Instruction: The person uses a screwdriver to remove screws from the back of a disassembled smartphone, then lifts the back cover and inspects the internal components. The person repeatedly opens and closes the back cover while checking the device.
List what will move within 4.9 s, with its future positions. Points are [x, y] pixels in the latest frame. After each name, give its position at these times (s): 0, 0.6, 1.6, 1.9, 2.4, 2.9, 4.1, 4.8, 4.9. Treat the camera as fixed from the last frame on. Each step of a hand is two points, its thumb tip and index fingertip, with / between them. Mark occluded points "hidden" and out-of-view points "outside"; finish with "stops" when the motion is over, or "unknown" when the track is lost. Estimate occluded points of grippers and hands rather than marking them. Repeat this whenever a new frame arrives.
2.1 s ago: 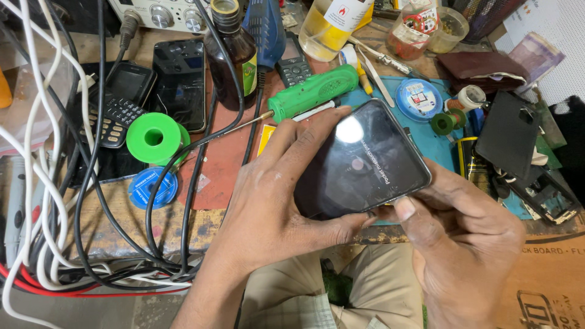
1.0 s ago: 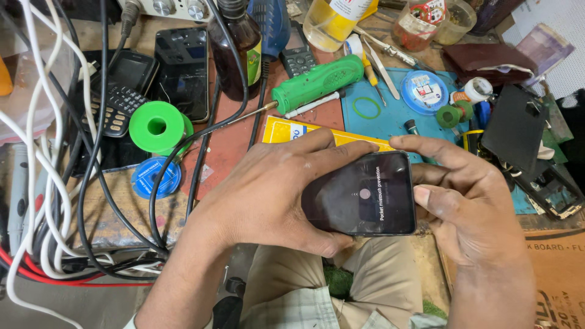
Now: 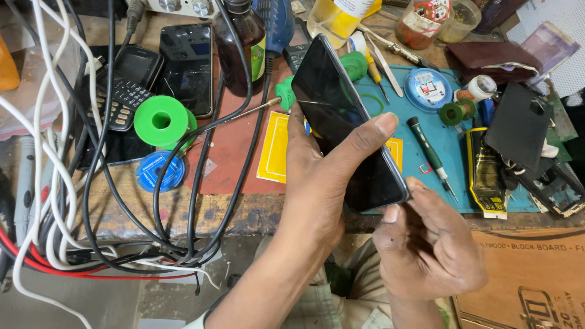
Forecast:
black smartphone with exposed back: [347, 123] [335, 113] [368, 124] [370, 126] [371, 127] [374, 127] [330, 102] [307, 126] [296, 133]
left hand: [386, 126]/[335, 86] [386, 144]/[309, 69] [393, 153]/[330, 67] [399, 158]/[335, 66] [397, 156]/[332, 70] [399, 156]/[333, 70] [353, 122]/[301, 71] [312, 144]/[293, 95] [298, 149]/[306, 103]
right hand: [399, 205]/[424, 184] [382, 213]/[404, 174] [407, 117]/[424, 53] [411, 103]/[417, 34] [420, 60]/[409, 43] [426, 50]/[406, 49] [406, 139]/[393, 113] [351, 203]/[360, 162] [339, 208]/[354, 160]

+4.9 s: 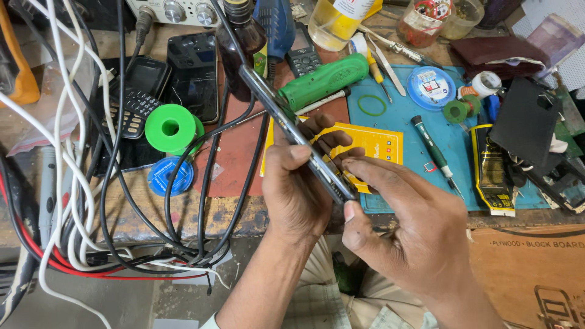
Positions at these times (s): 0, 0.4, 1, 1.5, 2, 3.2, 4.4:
black smartphone with exposed back: [300, 135] [301, 137] [309, 138] [314, 138] [317, 137] [327, 159] hidden
left hand: [302, 150]/[309, 105] [273, 150]/[307, 92] [250, 127]/[312, 92] [253, 126]/[327, 100] [260, 127]/[329, 101] [280, 133]/[308, 103] [309, 135]/[327, 112]
right hand: [343, 208]/[357, 160] [305, 223]/[351, 150] [316, 217]/[374, 147] [323, 212]/[396, 145] [312, 204]/[385, 125] [278, 110]/[296, 51] [269, 102]/[297, 88]

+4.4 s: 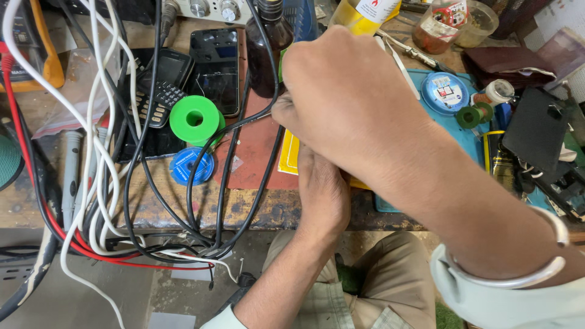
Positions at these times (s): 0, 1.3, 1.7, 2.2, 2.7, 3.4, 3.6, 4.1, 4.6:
black smartphone with exposed back: hidden [365, 129] [377, 132] [391, 135] [399, 135] [325, 135] [332, 154] [331, 165] [335, 186]
dark green precision screwdriver: [449, 155] [449, 155] [449, 155] [449, 155] [449, 155] [449, 155] [449, 155] [449, 155] [456, 140]
left hand: [324, 133]/[340, 112] [395, 154]/[322, 104] [404, 161]/[347, 112] [409, 168]/[357, 113] [411, 162]/[375, 118] [271, 121]/[319, 76] [272, 130]/[337, 91] [274, 141]/[336, 102] [281, 155]/[341, 123]
right hand: [288, 99]/[315, 86] [387, 158]/[348, 102] [385, 142]/[406, 128] [379, 142]/[402, 131] [378, 140]/[396, 100] [436, 201]/[423, 133] [414, 196]/[416, 152] [461, 159]/[470, 145] [458, 161]/[474, 132]

